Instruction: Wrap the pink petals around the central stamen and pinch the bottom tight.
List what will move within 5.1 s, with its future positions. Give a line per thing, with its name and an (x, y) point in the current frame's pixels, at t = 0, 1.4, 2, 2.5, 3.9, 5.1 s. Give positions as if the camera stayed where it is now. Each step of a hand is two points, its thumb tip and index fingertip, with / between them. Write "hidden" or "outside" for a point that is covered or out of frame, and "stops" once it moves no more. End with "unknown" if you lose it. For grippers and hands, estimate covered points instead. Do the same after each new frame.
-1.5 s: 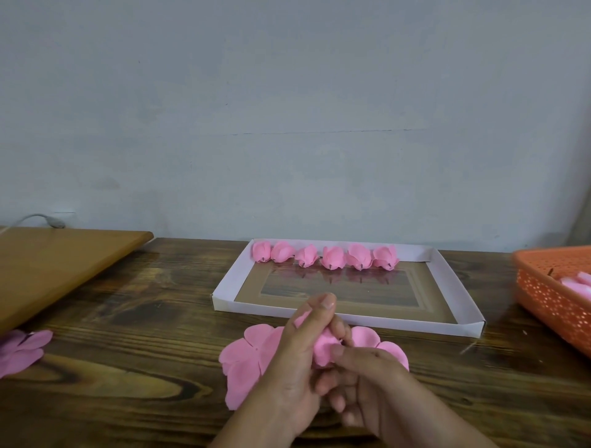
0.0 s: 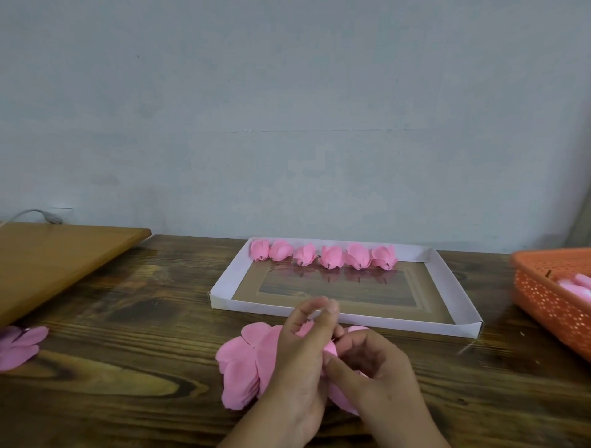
left hand: (337, 308)/(334, 303) (328, 304)/(337, 295) (322, 303)/(334, 287) (343, 309)/(338, 297) (335, 311)/(338, 299) (333, 307)/(340, 302)
right hand: (319, 362)/(331, 361) (319, 374)/(317, 353) (318, 362)/(319, 352) (322, 364)/(329, 351) (320, 368)/(313, 363) (322, 361)/(320, 355)

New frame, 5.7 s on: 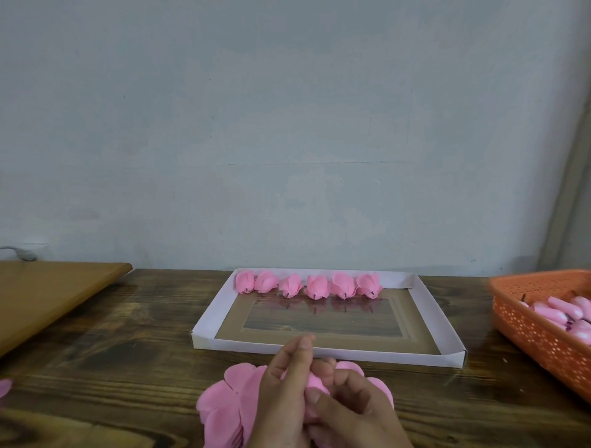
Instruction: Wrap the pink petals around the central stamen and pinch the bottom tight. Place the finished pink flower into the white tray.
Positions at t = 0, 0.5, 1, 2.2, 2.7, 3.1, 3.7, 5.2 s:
pink foam rose: (315, 385) (313, 395) (319, 396) (329, 361) (391, 299) (390, 281) (385, 283) (395, 286)
left hand: (312, 346)/(322, 345) (314, 349)/(315, 341) (303, 343)/(313, 341) (275, 330)/(294, 318) (307, 372)/(309, 331) (315, 387)/(327, 350) (296, 367)/(307, 342) unknown
right hand: (303, 407)/(306, 399) (297, 410)/(302, 405) (296, 418)/(306, 416) (324, 378)/(336, 373) (393, 305)/(397, 310) (388, 287)/(389, 283) (389, 283)/(382, 278) unknown

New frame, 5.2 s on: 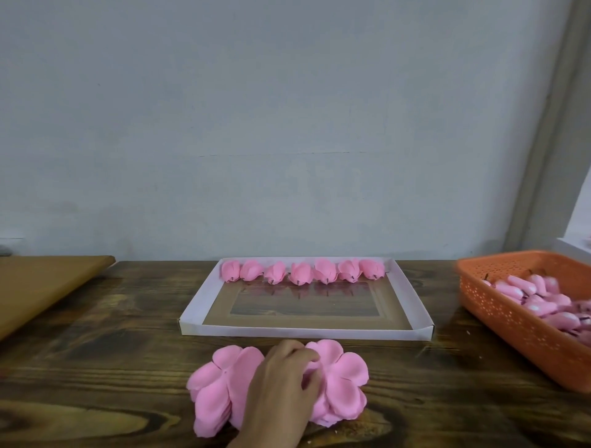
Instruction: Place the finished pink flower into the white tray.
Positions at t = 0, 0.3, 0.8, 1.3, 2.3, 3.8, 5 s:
pink petal sheet: hidden hidden hidden (307, 359) (314, 350) (320, 359) (319, 361)
pink stamen bud with stem: hidden hidden hidden (503, 240) (340, 337) (333, 341) (335, 345)

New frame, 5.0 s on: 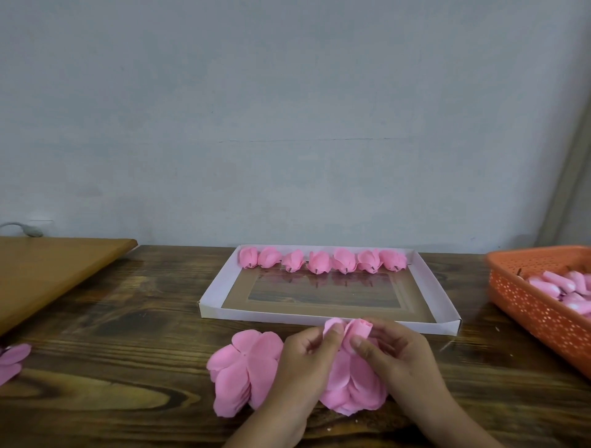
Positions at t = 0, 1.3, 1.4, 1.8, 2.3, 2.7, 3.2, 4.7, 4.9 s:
pink petal sheet: (341, 349) (349, 351) (352, 351) (351, 350) (352, 351) (348, 354) (327, 340) (349, 343) (351, 343)
pink stamen bud with stem: (357, 333) (360, 331) (359, 331) (356, 333) (355, 332) (349, 333) (320, 311) (344, 328) (346, 328)
left hand: (342, 323)/(357, 328) (350, 338)/(358, 325) (351, 338)/(356, 325) (349, 340)/(348, 326) (354, 348)/(353, 324) (351, 348)/(350, 322) (321, 317)/(318, 303) (354, 340)/(346, 327) (353, 336)/(348, 327)
right hand: (351, 340)/(344, 325) (347, 348)/(351, 328) (351, 352)/(355, 331) (352, 348)/(342, 331) (355, 341)/(344, 329) (358, 334)/(339, 323) (350, 381)/(329, 336) (353, 331)/(353, 343) (357, 335)/(356, 347)

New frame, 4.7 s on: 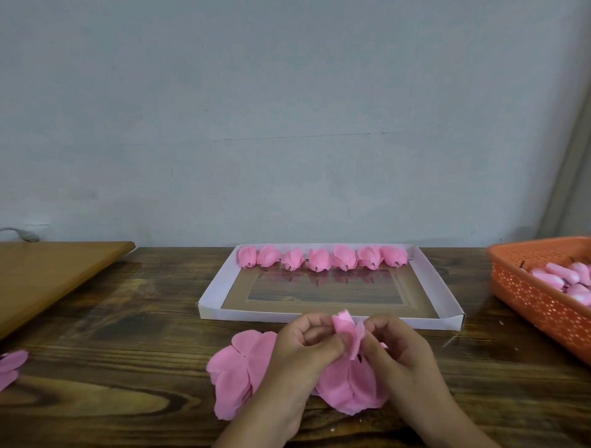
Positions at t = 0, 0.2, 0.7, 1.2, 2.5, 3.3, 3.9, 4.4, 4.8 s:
pink petal sheet: (351, 341) (353, 341) (353, 341) (348, 340) (357, 340) (355, 336) (353, 338) (351, 336) (328, 319)
pink stamen bud with stem: (345, 326) (347, 326) (350, 328) (346, 326) (357, 331) (358, 328) (356, 330) (354, 329) (328, 313)
left hand: (356, 338)/(348, 325) (355, 334)/(350, 325) (354, 331)/(352, 324) (355, 334)/(349, 325) (355, 340)/(356, 329) (363, 334)/(364, 319) (354, 332)/(361, 322) (359, 342)/(361, 327) (337, 323)/(335, 313)
right hand: (355, 329)/(355, 341) (359, 332)/(358, 345) (358, 331)/(362, 338) (350, 342)/(351, 336) (361, 329)/(363, 340) (360, 336)/(368, 321) (363, 339)/(365, 316) (362, 342)/(364, 315) (349, 359)/(353, 309)

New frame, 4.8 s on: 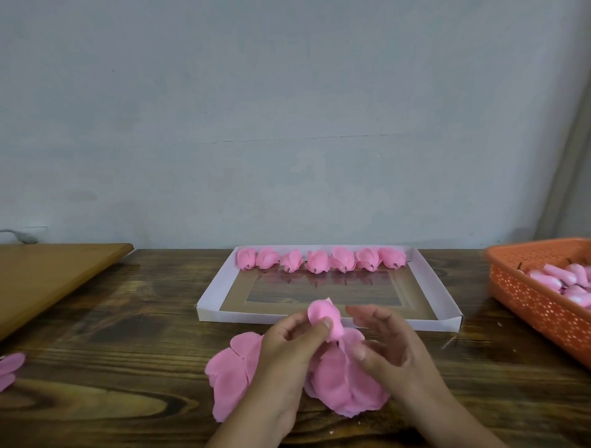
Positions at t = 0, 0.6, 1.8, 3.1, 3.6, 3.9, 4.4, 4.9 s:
pink petal sheet: (326, 321) (330, 326) (345, 332) (342, 322) (362, 333) (361, 335) (357, 337) (358, 342)
pink stamen bud with stem: (326, 315) (325, 316) (348, 327) (332, 316) (349, 329) (351, 329) (351, 329) (354, 334)
left hand: (335, 325)/(333, 315) (331, 327)/(333, 319) (353, 338)/(355, 324) (358, 335)/(340, 308) (365, 343)/(354, 316) (364, 343)/(357, 320) (359, 344)/(359, 319) (364, 344)/(361, 323)
right hand: (347, 361)/(352, 311) (352, 342)/(345, 338) (354, 338)/(355, 326) (362, 332)/(362, 332) (370, 329)/(375, 316) (361, 331)/(359, 328) (352, 333)/(356, 321) (373, 333)/(353, 323)

